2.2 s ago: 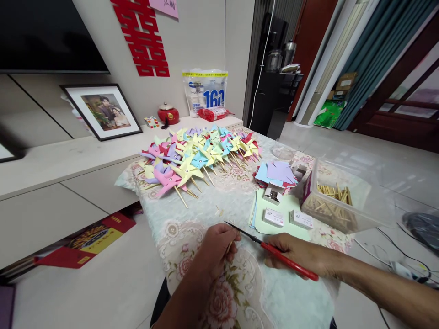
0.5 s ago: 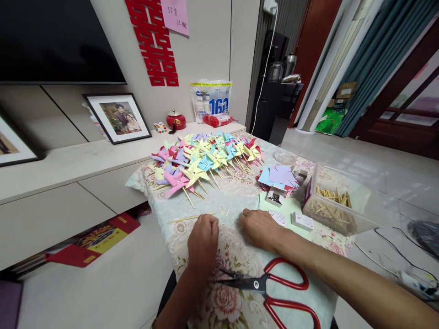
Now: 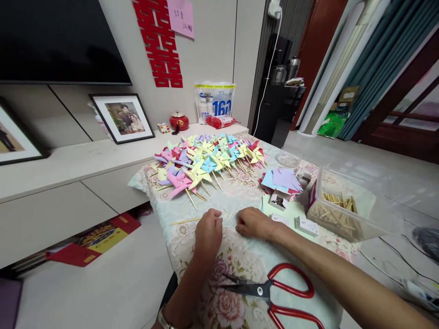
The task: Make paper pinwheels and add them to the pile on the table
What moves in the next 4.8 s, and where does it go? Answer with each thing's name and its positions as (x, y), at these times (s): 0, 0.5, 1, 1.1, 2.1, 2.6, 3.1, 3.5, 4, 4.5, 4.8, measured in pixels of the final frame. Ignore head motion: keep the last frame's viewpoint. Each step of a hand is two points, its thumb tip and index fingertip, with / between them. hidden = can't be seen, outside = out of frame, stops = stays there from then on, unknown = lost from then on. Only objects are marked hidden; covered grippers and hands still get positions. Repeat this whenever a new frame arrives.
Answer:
small bamboo offcuts: (228, 215) (228, 215) (234, 214) (234, 211) (230, 217) (235, 213) (239, 209) hidden hidden hidden hidden
right hand: (240, 227)/(241, 229) (233, 225)/(224, 214) (236, 218)/(233, 213) (233, 211)/(238, 213) (231, 219)/(232, 217) (236, 221)/(235, 220) (241, 213)/(241, 215) (288, 163)/(286, 167) (293, 160)/(295, 158) (291, 160)/(293, 157) (284, 161)/(282, 164)

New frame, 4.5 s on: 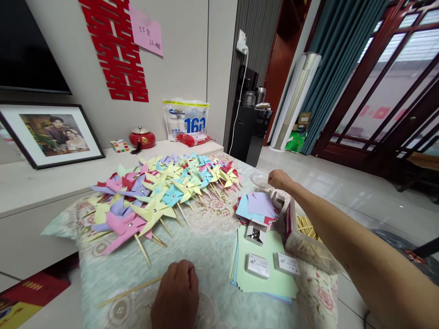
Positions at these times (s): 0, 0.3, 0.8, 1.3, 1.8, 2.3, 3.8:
left hand: (187, 270)/(192, 275) (181, 268)/(186, 261) (167, 268)/(171, 260) (166, 268)/(171, 260) (153, 269)/(156, 261) (149, 270)/(153, 261) (164, 262)/(166, 257)
right hand: (266, 183)/(267, 179) (258, 186)/(257, 189) (201, 269)/(201, 267) (201, 272)/(200, 272) (191, 274)/(190, 278) unknown

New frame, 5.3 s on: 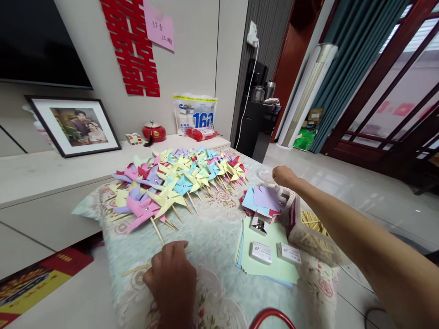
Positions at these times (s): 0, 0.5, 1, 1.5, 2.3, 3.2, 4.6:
thin bamboo stick: (145, 266) (147, 303) hidden hidden hidden hidden hidden
left hand: (177, 254)/(185, 245) (180, 251)/(187, 244) (205, 225)/(207, 221) (209, 227)/(212, 224) (211, 230)/(216, 228) (212, 231)/(217, 227) (216, 232)/(220, 228)
right hand: (271, 180)/(272, 176) (245, 209)/(245, 214) (258, 198)/(253, 197) (262, 207)/(258, 197) (260, 205)/(258, 201) (263, 199)/(261, 205) (266, 201)/(265, 195)

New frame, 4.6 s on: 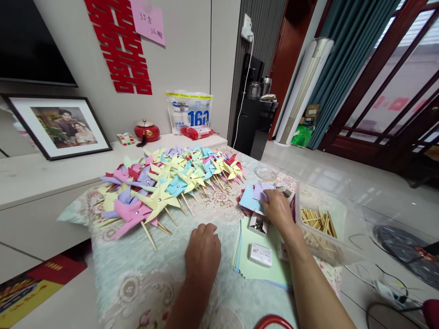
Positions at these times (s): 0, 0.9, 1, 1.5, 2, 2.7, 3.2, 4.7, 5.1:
purple paper square: (262, 192) (262, 188) (262, 188) (211, 224) (204, 246) (203, 247) (210, 255) (203, 262) (203, 261)
left hand: (211, 235)/(216, 231) (211, 235)/(216, 231) (211, 235)/(215, 230) (189, 254)/(193, 244) (187, 256)/(183, 233) (195, 249)/(194, 253) (198, 262)/(202, 258) (191, 269)/(195, 253) (191, 268)/(196, 258)
right hand: (264, 200)/(263, 193) (272, 190)/(268, 189) (272, 188)/(267, 186) (225, 219)/(222, 220) (211, 233)/(217, 233) (212, 240)/(212, 231) (217, 253)/(211, 261) (214, 255)/(203, 249) (211, 259)/(205, 244)

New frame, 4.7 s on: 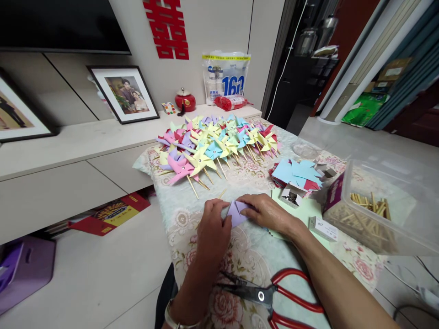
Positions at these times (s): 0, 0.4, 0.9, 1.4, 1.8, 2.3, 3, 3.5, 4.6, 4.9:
purple paper square: (237, 213) (236, 213) (237, 210) (237, 212) (237, 212) (239, 197) (244, 195) (246, 200) (236, 204) (237, 205)
left hand: (226, 217)/(229, 206) (225, 216)/(229, 211) (243, 240)/(240, 222) (240, 242)/(240, 223) (243, 242)/(247, 224) (233, 220)/(236, 205) (241, 208)/(237, 203) (242, 209)/(240, 207) (232, 207)/(231, 206) (231, 211)/(237, 209)
right hand: (245, 211)/(235, 205) (242, 214)/(237, 202) (242, 214)/(239, 203) (248, 212)/(240, 200) (246, 202)/(241, 195) (253, 182)/(250, 174) (245, 194)/(244, 183) (242, 197)/(239, 189) (240, 204)/(237, 205) (245, 201)/(240, 207)

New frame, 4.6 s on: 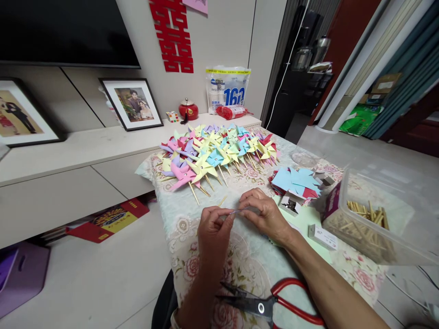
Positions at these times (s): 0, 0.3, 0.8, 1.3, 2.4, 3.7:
purple paper square: (237, 211) (238, 211) (232, 218) (229, 219) (236, 223) (240, 202)
left hand: (233, 214)/(232, 213) (232, 218)/(237, 216) (227, 233)/(239, 227) (223, 241)/(236, 225) (220, 245)/(230, 226) (239, 207)/(235, 203)
right hand: (241, 211)/(238, 212) (246, 208)/(241, 214) (256, 224)/(240, 226) (244, 221)/(238, 222) (242, 226)/(241, 221) (248, 199)/(249, 198)

